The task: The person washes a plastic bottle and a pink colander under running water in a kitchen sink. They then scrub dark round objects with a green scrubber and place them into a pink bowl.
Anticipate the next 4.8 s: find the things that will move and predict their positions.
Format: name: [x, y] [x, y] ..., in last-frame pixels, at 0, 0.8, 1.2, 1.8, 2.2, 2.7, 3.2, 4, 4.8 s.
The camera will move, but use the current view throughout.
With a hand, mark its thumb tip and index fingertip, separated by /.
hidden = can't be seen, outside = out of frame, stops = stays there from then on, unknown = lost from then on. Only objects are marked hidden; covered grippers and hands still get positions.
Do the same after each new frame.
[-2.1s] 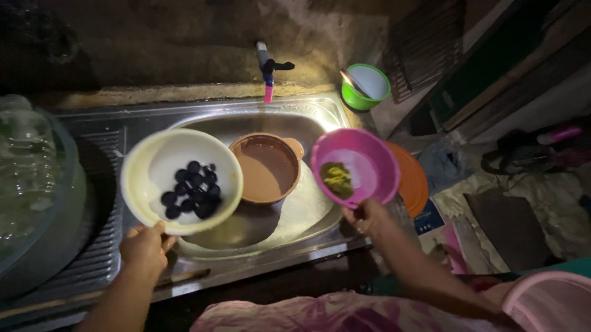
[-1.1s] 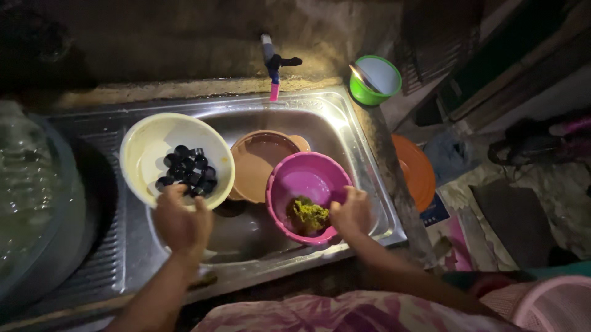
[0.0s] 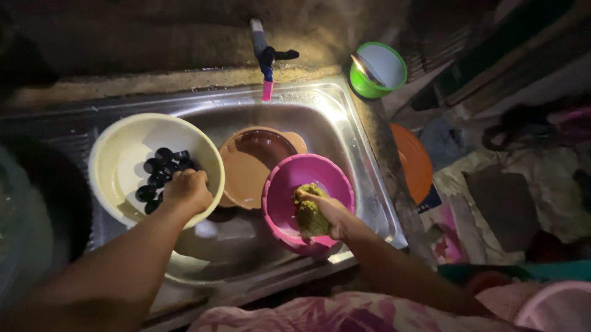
yellow-green scrubber: [310, 211] [317, 207] [309, 196] [292, 191] [300, 195] [297, 192] [291, 188] [287, 175] [297, 168]
left hand: [207, 191]/[202, 182] [198, 172]/[199, 168] [233, 175]/[237, 174] [271, 170]/[276, 167] [282, 173]/[292, 174] [281, 170]/[290, 175] [275, 169]/[283, 176] [276, 166]/[284, 167] [293, 182]/[293, 180]
right hand: [303, 196]/[301, 205] [315, 199]/[306, 206] [300, 181]/[301, 188] [294, 174]/[279, 181] [301, 182]/[292, 187] [300, 179]/[291, 180] [286, 179]/[287, 178] [284, 159]/[281, 161] [305, 148]/[290, 156]

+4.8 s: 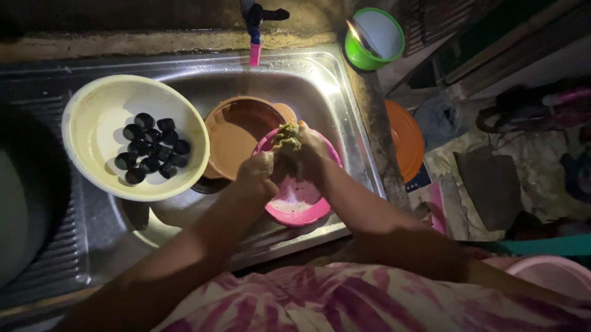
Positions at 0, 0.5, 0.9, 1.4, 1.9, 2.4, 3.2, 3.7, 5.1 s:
pink plastic bowl: [296, 176] [296, 176] [296, 176] [287, 179] [269, 185] [268, 189] [254, 187] stops
yellow-green scrubber: [288, 145] [285, 152] [280, 152] [280, 228] [271, 215] [259, 222] [263, 197] [264, 178] [257, 160]
black bottle cap: hidden hidden [274, 166] [231, 127] [219, 131] stops
left hand: [284, 160]/[284, 158] [280, 175]/[279, 172] [274, 158]/[272, 161] [224, 125]/[226, 131] [179, 137]/[184, 136] [172, 145]/[172, 145] [180, 149]/[180, 146] [178, 163]/[177, 160] [252, 140]/[247, 138]
right hand: [297, 125]/[281, 133] [278, 160]/[288, 136] [284, 183]/[290, 139] [256, 216]/[254, 218] [260, 195]/[257, 201] [243, 197]/[239, 206] [261, 169]/[256, 180] [263, 152]/[255, 164] [260, 154]/[257, 148]

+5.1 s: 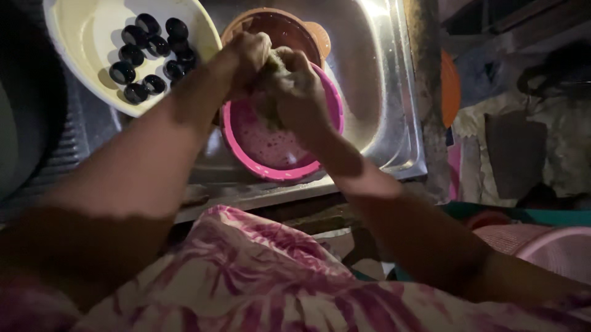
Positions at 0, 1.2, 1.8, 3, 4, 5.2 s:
yellow-green scrubber: [271, 90] [234, 120] [262, 109] [255, 92] [270, 107] [275, 113]
left hand: [264, 62]/[259, 58] [199, 74]/[222, 86] [246, 67]/[249, 67] [262, 84]/[275, 88] [258, 87]/[268, 86] [275, 66]/[271, 73]
right hand: [274, 82]/[271, 73] [215, 98]/[209, 88] [251, 74]/[248, 77] [258, 85]/[257, 72] [281, 72]/[264, 83] [273, 63]/[262, 73]

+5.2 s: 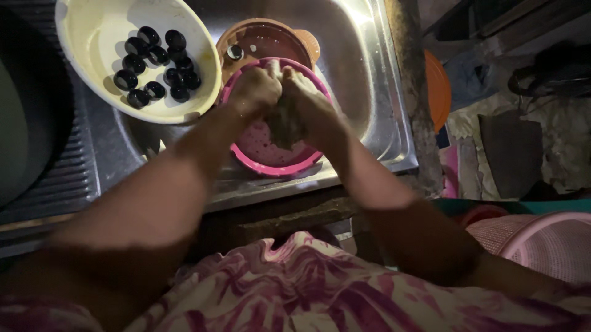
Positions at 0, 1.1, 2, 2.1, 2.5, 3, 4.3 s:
yellow-green scrubber: [285, 118] [285, 122] [274, 99] [276, 75] [275, 115] [275, 115] [270, 99]
black bottle cap: hidden hidden [257, 63] [259, 62] [269, 55] hidden hidden
black bottle cap: hidden hidden hidden [137, 104] [164, 91] [199, 75] hidden
left hand: [283, 75]/[278, 82] [268, 87]/[273, 73] [234, 52]/[251, 76] [227, 59]/[232, 76] [162, 115]/[158, 107] [201, 70]/[201, 67] [252, 80]/[261, 93]
right hand: [284, 73]/[273, 82] [280, 87]/[273, 91] [255, 78]/[264, 74] [261, 53]/[260, 52] [262, 80]/[258, 87] [275, 79]/[265, 92] [271, 113]/[263, 106]

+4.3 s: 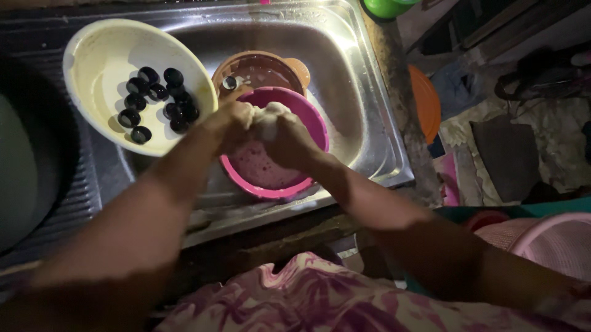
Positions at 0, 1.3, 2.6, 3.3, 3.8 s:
yellow-green scrubber: [268, 124] [262, 129] [261, 124] [274, 124] [276, 142]
left hand: [250, 107]/[260, 118] [247, 105]/[259, 111] [256, 119]/[263, 114] [258, 114]/[264, 116] [251, 64]/[249, 72]
right hand: [269, 138]/[261, 132] [265, 107]/[262, 111] [263, 103]/[256, 104] [276, 103]/[264, 95] [280, 119]/[268, 120]

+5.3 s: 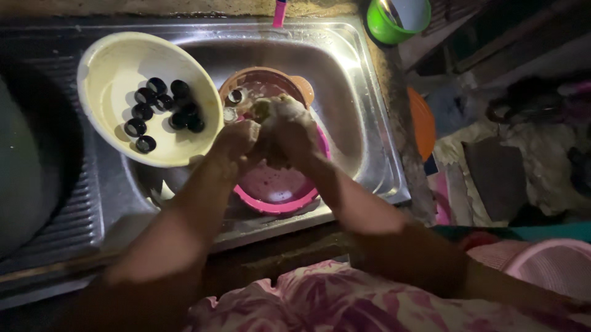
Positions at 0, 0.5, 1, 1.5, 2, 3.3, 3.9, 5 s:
yellow-green scrubber: [270, 132] [274, 151] [273, 154] [279, 142] [263, 131] [243, 116] [254, 148] [279, 135]
left hand: [263, 122]/[270, 123] [259, 116]/[266, 122] [268, 118]/[261, 113] [258, 131]/[259, 105] [265, 102]/[261, 84] [219, 77]/[225, 71] [227, 109]/[239, 114] [207, 100]/[205, 100]
right hand: [273, 104]/[262, 112] [287, 111]/[267, 127] [277, 129]/[267, 136] [267, 116]/[258, 119] [251, 107]/[243, 111] [235, 82]/[225, 89] [251, 112]/[244, 110] [285, 107]/[270, 98]

